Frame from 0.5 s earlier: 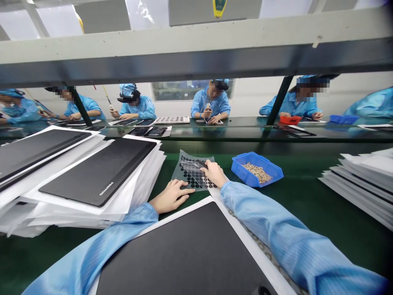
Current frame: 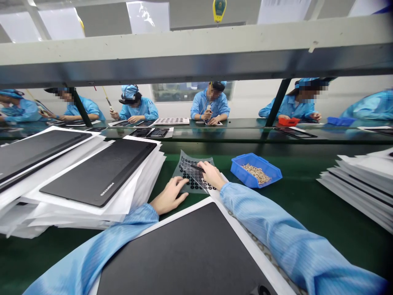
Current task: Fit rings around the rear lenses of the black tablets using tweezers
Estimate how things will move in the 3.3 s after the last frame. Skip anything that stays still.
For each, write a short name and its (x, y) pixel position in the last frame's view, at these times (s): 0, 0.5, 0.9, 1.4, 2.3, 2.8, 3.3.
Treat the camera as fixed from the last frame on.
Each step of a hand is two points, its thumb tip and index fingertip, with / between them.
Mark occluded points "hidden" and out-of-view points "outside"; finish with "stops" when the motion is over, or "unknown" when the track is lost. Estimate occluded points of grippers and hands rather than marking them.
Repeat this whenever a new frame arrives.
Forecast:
black tweezers: (199, 168) (191, 167) (186, 167) (179, 171) (179, 173) (198, 158) (248, 224)
clear sheet of black rings: (193, 173) (193, 176) (190, 178) (190, 180) (188, 181) (191, 178) (191, 178)
black tablet with white foam sheet: (184, 258) (184, 258) (184, 258) (184, 258) (184, 258) (184, 258) outside
left hand: (186, 192)/(189, 182) (181, 185)/(178, 184) (179, 186)/(177, 178) (179, 187)/(176, 182) (176, 186)/(173, 175) (176, 180)/(172, 167) (156, 242)/(161, 223)
right hand: (201, 170)/(198, 167) (188, 170)/(193, 168) (182, 168)/(191, 169) (184, 171)/(179, 169) (181, 174)/(182, 168) (196, 162)/(200, 168) (238, 233)/(248, 246)

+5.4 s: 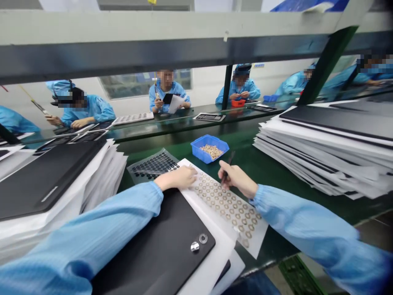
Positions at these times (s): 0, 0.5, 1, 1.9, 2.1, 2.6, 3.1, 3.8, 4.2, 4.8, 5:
black tweezers: (227, 168) (214, 160) (213, 161) (224, 207) (224, 207) (225, 207) (234, 210) (236, 217) (239, 156) (192, 138) (161, 165)
gold adhesive ring: hidden hidden (203, 176) (203, 235) (203, 235) (203, 235) (203, 236) (202, 234) (211, 179) hidden hidden
left hand: (201, 182)/(199, 178) (201, 186)/(201, 182) (198, 185)/(203, 182) (180, 259)/(207, 252) (178, 257)/(207, 249) (177, 262)/(207, 251) (194, 258)/(208, 241) (195, 263)/(203, 243) (191, 263)/(200, 242) (142, 184)/(137, 188) (140, 185)/(136, 187)
right hand: (218, 163)/(220, 179) (205, 163)/(207, 167) (203, 164)/(207, 169) (213, 205)/(216, 218) (212, 207)/(216, 218) (212, 207)/(217, 218) (219, 213)/(219, 220) (216, 223)/(217, 227) (222, 161)/(225, 166) (189, 142)/(191, 145) (160, 169)/(161, 171)

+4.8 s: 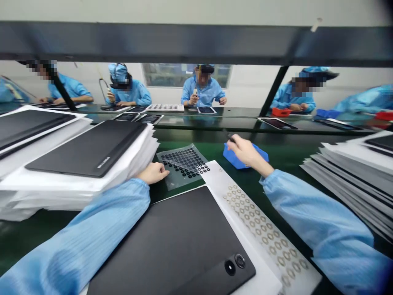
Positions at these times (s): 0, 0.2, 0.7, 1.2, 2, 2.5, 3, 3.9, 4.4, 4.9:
black tweezers: (232, 140) (190, 160) (186, 159) (171, 155) (170, 158) (168, 161) (187, 155) (227, 202) (252, 237) (248, 237)
black lens ring: hidden hidden hidden hidden hidden hidden (180, 166) (215, 225) (241, 260) (240, 260)
left hand: (168, 173)/(163, 175) (166, 174)/(162, 175) (163, 167)/(159, 164) (168, 163)/(165, 163) (169, 164)/(166, 164) (168, 165)/(165, 164) (166, 163)/(162, 160) (204, 226)/(201, 239) (215, 272)/(234, 270) (220, 269)/(233, 269)
right hand: (227, 144)/(228, 147) (188, 164)/(190, 166) (180, 163)/(182, 162) (165, 159)/(168, 160) (164, 162)/(168, 163) (164, 163)/(166, 162) (178, 165)/(182, 167) (219, 223)/(222, 227) (252, 267)/(251, 267) (250, 263)/(249, 265)

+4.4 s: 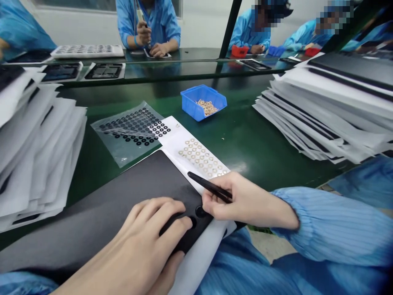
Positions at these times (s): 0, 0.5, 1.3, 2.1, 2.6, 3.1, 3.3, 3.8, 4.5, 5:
black tweezers: (210, 187) (207, 188) (247, 195) (249, 202) (251, 204) (249, 202) (254, 209) (252, 206) (247, 200) (248, 199)
left hand: (174, 237)/(193, 226) (177, 234)/(192, 225) (186, 234)/(198, 214) (187, 235)/(197, 219) (187, 235)/(197, 217) (186, 233)/(195, 217) (186, 230)/(196, 215) (184, 233)/(193, 216) (185, 234)/(193, 217) (188, 234)/(196, 215)
right hand: (210, 213)/(210, 214) (208, 211)/(208, 212) (212, 202)/(213, 201) (208, 207)/(217, 213) (209, 205)/(217, 212) (207, 208)/(219, 215) (207, 207)/(218, 214) (207, 204)/(214, 212) (204, 210)/(212, 216) (206, 210)/(210, 214)

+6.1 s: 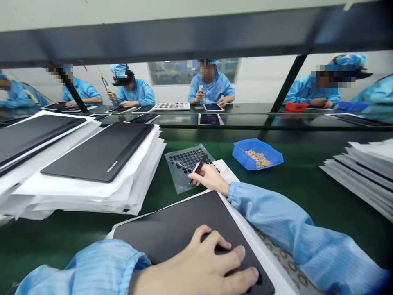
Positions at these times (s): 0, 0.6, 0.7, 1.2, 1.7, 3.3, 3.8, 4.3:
black tweezers: (198, 170) (227, 177) (229, 181) (219, 181) (222, 185) (241, 150) (283, 130) (256, 175)
black tablet with white foam sheet: (187, 239) (198, 260) (196, 260) (200, 265) (198, 269) (163, 179) (164, 163) (164, 147)
left hand: (240, 293)/(254, 273) (215, 223)/(221, 209) (206, 204)/(206, 196) (208, 202)/(203, 203) (197, 201)/(194, 190) (126, 135)/(116, 158) unknown
right hand: (188, 176)/(192, 178) (220, 183)/(228, 190) (224, 191)/(232, 200) (223, 191)/(236, 200) (213, 195)/(227, 198) (228, 151)/(237, 162) (261, 129)/(262, 150) (242, 174)/(246, 179)

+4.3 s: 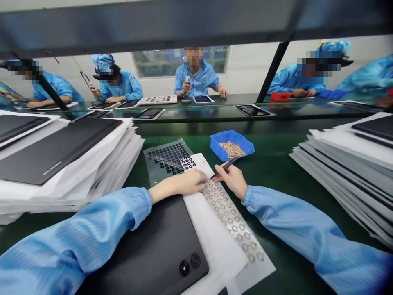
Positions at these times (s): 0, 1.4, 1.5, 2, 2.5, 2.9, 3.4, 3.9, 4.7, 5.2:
black tweezers: (226, 166) (216, 223) (216, 221) (219, 221) (225, 225) (227, 226) (233, 236) (255, 164) (178, 142) (161, 153)
gold adhesive ring: (208, 182) (194, 259) (194, 257) (194, 257) (198, 260) (198, 259) (194, 255) (224, 182) hidden hidden
right hand: (212, 165)/(218, 170) (203, 221)/(211, 229) (203, 220)/(211, 228) (202, 222)/(212, 229) (207, 231)/(212, 234) (210, 231)/(212, 234) (209, 246)/(214, 246) (239, 162)/(243, 167) (176, 145)/(181, 147) (158, 159)/(158, 161)

